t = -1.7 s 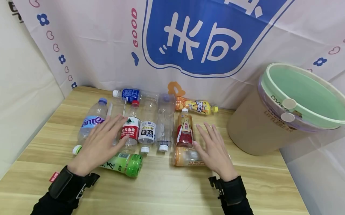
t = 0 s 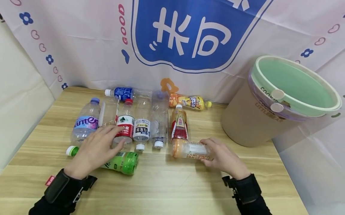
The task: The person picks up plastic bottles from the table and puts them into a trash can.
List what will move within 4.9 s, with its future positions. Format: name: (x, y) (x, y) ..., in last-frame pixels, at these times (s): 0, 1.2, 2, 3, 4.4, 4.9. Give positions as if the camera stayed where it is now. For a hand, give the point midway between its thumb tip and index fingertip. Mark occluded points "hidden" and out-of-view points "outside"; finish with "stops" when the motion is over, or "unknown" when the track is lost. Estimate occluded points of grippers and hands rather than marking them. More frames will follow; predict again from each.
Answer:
clear bottle with peach-orange label: (194, 150) (269, 84) (311, 81) (301, 91) hidden hidden
right hand: (196, 151) (273, 91) (322, 85) (314, 87) unknown

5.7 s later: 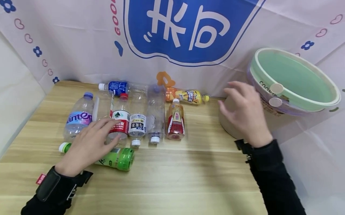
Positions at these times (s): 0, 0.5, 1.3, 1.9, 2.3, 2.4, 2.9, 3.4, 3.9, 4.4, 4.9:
yellow-orange bottle with yellow cap: (187, 96) (187, 96) (187, 96) (187, 96) (187, 96) (187, 96) (187, 98) (188, 101) (195, 96) (198, 91) (218, 70)
right hand: (218, 98) (197, 103) (190, 104) (190, 103) (191, 100) (191, 100) (192, 102) (193, 105) (199, 101) (204, 96) (228, 79)

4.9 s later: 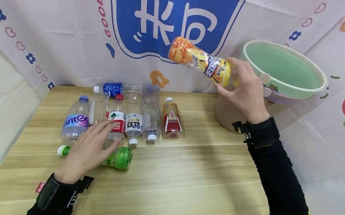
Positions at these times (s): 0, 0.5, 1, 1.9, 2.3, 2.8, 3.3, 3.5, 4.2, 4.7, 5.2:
yellow-orange bottle with yellow cap: (204, 63) (260, 39) (299, 49) (291, 73) (290, 82) stops
right hand: (217, 73) (272, 53) (310, 56) (292, 71) (291, 72) (272, 62) (182, 97) (175, 104) (165, 112) stops

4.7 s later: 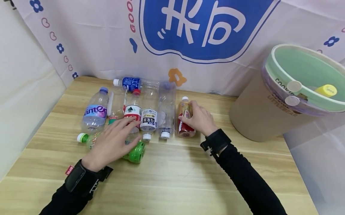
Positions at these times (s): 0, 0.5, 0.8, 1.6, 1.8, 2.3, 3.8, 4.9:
red and gold bottle with white cap: (185, 118) (186, 118) (187, 118) (221, 83) (251, 68) (332, 49) (322, 70) hidden
right hand: (180, 111) (180, 113) (181, 112) (220, 80) (251, 64) (337, 44) (323, 63) (216, 87)

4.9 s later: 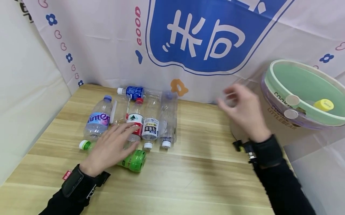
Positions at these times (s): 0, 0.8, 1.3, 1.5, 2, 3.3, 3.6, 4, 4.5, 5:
large clear bluish bottle: (169, 119) (168, 119) (172, 120) (174, 119) (184, 115) hidden hidden hidden (328, 90) (312, 90)
right hand: (217, 97) (164, 122) (170, 125) (175, 126) (194, 117) unknown

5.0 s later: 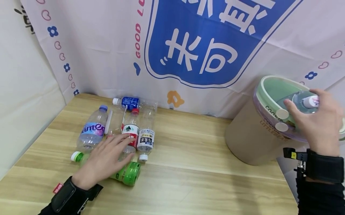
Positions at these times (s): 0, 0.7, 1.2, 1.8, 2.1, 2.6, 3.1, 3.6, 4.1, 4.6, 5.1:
clear bottle with black-and-white label: (147, 131) (147, 131) (147, 131) (147, 131) (147, 131) (147, 130) (150, 130) (152, 131) (161, 134) (165, 134) (168, 136)
left hand: (129, 146) (128, 146) (128, 145) (131, 143) (135, 144) (148, 146) (149, 146) (147, 144) (147, 142) (150, 141) (154, 144)
right hand: (297, 97) (302, 97) (232, 99) (169, 122) (171, 124) (182, 126) (185, 129) (187, 131) (189, 131) (191, 130) (194, 131)

